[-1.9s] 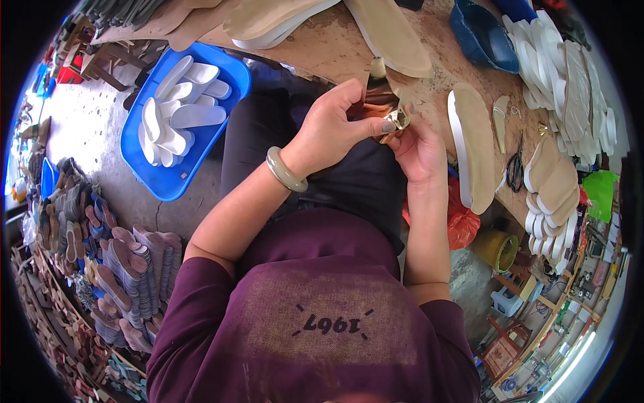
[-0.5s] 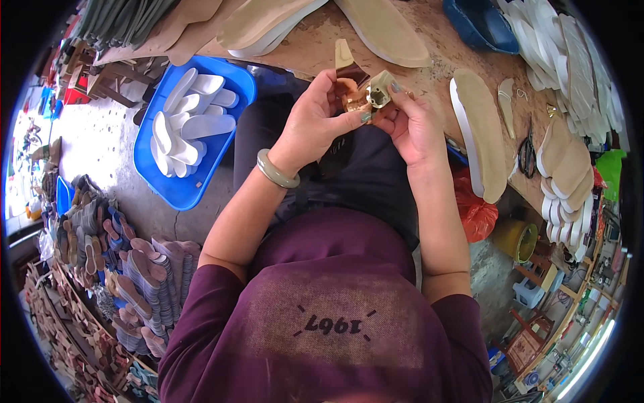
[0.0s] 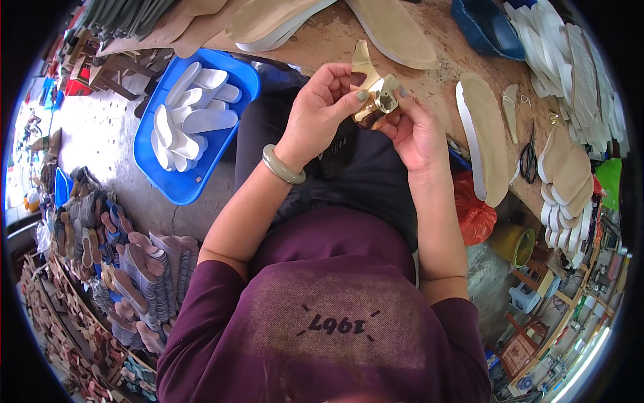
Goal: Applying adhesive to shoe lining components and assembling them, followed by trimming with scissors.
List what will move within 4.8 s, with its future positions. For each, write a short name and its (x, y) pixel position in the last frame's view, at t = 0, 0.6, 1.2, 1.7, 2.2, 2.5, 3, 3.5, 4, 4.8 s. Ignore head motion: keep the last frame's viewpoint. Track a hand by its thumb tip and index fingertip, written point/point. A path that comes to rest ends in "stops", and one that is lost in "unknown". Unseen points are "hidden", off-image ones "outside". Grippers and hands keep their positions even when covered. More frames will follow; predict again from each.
gold shoe heel: (375, 96) (374, 88) (392, 102) (403, 110) (400, 114) (397, 115) (412, 106) (391, 106) (393, 108) (410, 109)
left hand: (364, 93)/(360, 74) (353, 71)/(352, 73) (368, 91)/(363, 86) (385, 102)/(377, 92) (382, 105)/(376, 104) (381, 105)/(376, 104) (374, 107)/(378, 95) (362, 92)/(381, 92) (360, 98)/(384, 96) (388, 109)/(392, 98)
right hand: (402, 89)/(390, 92) (410, 81)/(395, 81) (424, 90)/(411, 87) (435, 95)/(424, 92) (426, 107)/(416, 96) (424, 108)/(413, 98) (420, 112)/(433, 100) (393, 128)/(391, 113) (394, 128)/(389, 112) (434, 90)/(416, 80)

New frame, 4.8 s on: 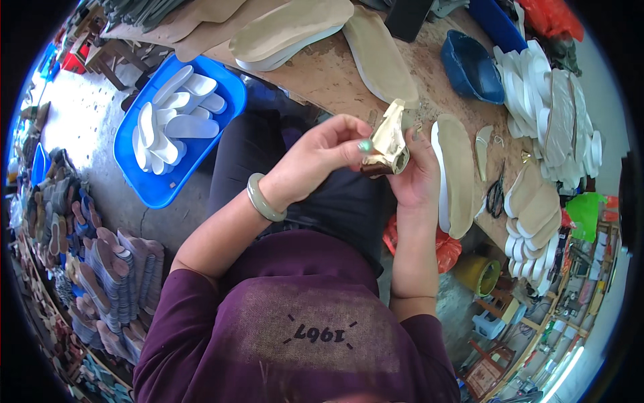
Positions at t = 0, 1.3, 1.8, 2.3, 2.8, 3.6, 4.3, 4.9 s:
gold shoe heel: (386, 144) (387, 146) (372, 128) (373, 132) (406, 104) (364, 152) (371, 169) (394, 164)
left hand: (367, 143)/(371, 132) (365, 128)/(367, 148) (344, 122)/(362, 130) (342, 128)/(357, 139) (360, 128)/(369, 113) (342, 123)/(379, 142) (343, 139)/(382, 160) (357, 137)/(361, 136)
right hand: (411, 128)/(395, 117) (413, 138)/(390, 126) (391, 128)/(383, 119) (386, 135)/(381, 124) (382, 124)/(383, 110) (400, 135)/(377, 123) (400, 155)/(374, 143) (424, 140)/(398, 141)

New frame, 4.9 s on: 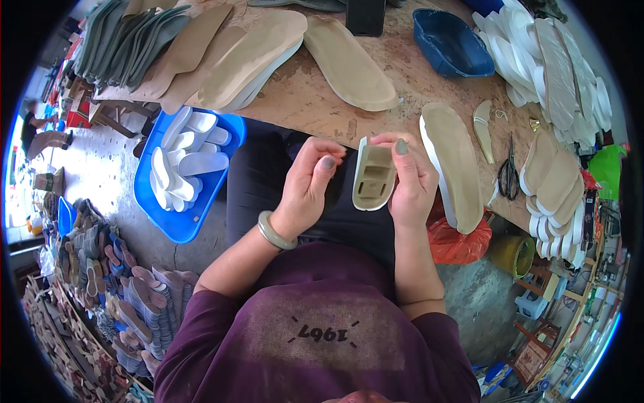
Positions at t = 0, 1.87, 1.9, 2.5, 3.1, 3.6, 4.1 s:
gold shoe heel: (373, 176) (348, 160) (349, 160) (342, 164) (356, 197) (354, 213) (350, 201)
left hand: (332, 156)/(339, 152) (332, 136)/(367, 137) (330, 135)/(365, 136) (372, 182)/(349, 139) (344, 166)/(371, 207) (348, 179)/(372, 218) (344, 173)/(363, 198)
right hand: (399, 144)/(374, 151) (375, 130)/(342, 131) (375, 131)/(341, 131) (367, 153)/(353, 132) (363, 204)/(348, 160) (360, 230)/(345, 176) (370, 165)/(337, 171)

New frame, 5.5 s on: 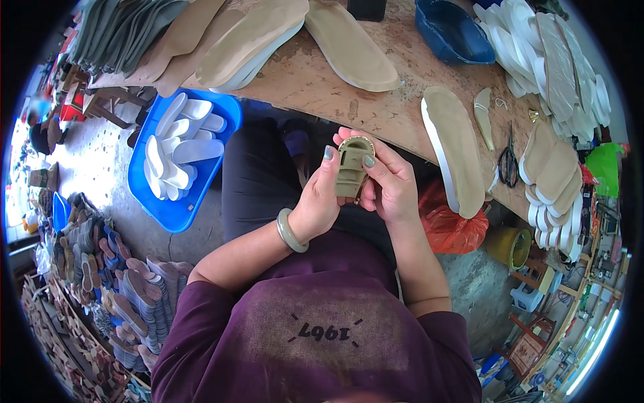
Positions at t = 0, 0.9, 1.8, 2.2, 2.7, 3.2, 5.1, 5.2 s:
left hand: (324, 148)/(368, 162) (345, 142)/(368, 173) (353, 183)/(356, 141) (349, 201)/(329, 137) (361, 180)/(347, 151) (337, 162)/(342, 149) (343, 166)/(369, 184) (342, 161)/(369, 177)
right hand: (372, 155)/(353, 135) (363, 169)/(356, 142) (380, 175)/(373, 131) (376, 176)/(379, 132) (373, 182)/(381, 140) (369, 183)/(379, 142) (369, 164)/(356, 142) (376, 142)/(357, 130)

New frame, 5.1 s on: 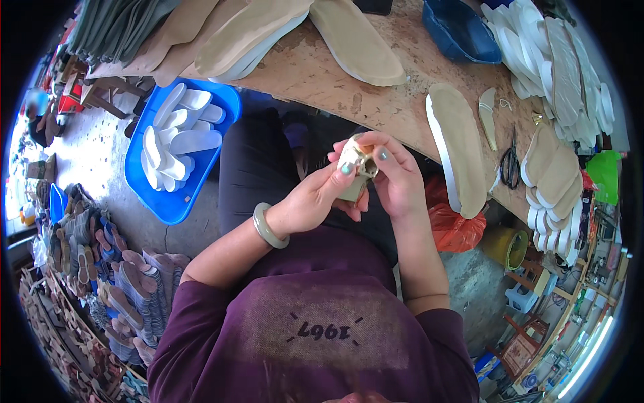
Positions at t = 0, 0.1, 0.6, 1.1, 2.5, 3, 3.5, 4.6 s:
gold shoe heel: (355, 169) (356, 162) (356, 144) (349, 146) (445, 166) (367, 152) (354, 191) (351, 178)
left hand: (344, 160)/(370, 180) (344, 155)/(370, 173) (342, 155)/(366, 149) (338, 144)/(346, 116) (335, 141)/(352, 136) (343, 115)/(389, 130) (345, 154)/(368, 157) (347, 140)/(361, 156)
right hand: (371, 159)/(358, 136) (379, 137)/(359, 124) (358, 177)/(347, 173) (361, 175)/(361, 167) (423, 175)/(398, 181) (379, 185)/(384, 175) (366, 162)/(346, 149) (534, 122)/(535, 119)

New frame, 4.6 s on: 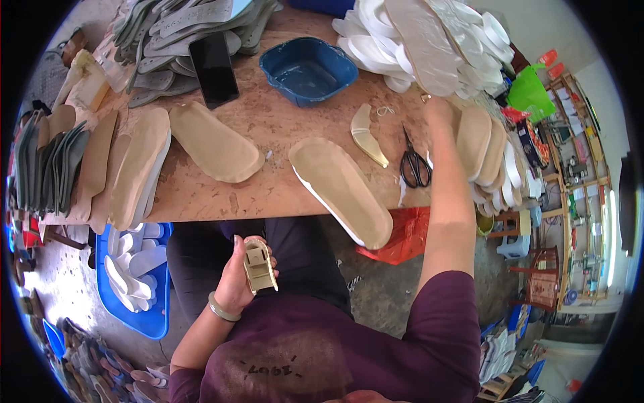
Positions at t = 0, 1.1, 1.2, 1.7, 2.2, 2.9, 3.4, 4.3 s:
gold shoe heel: (259, 265) (309, 256) (311, 258) (299, 265) (280, 264) (243, 266) (256, 264) (196, 175)
gold shoe heel: (427, 99) (387, 136) (380, 132) (393, 126) (280, 200) (247, 229) (256, 227) (282, 194)
left hand: (242, 237)/(261, 243) (315, 231)/(328, 233) (314, 230)/(327, 231) (302, 230)/(314, 240) (284, 232)/(294, 204) (237, 235)/(244, 210) (246, 226)/(255, 209) (185, 164)/(182, 146)
right hand: (430, 104)/(430, 100) (405, 140)/(410, 128) (398, 135)/(406, 120) (396, 134)/(405, 118) (317, 207)/(323, 170) (279, 228)/(275, 205) (280, 227)/(282, 215) (307, 204)/(306, 182)

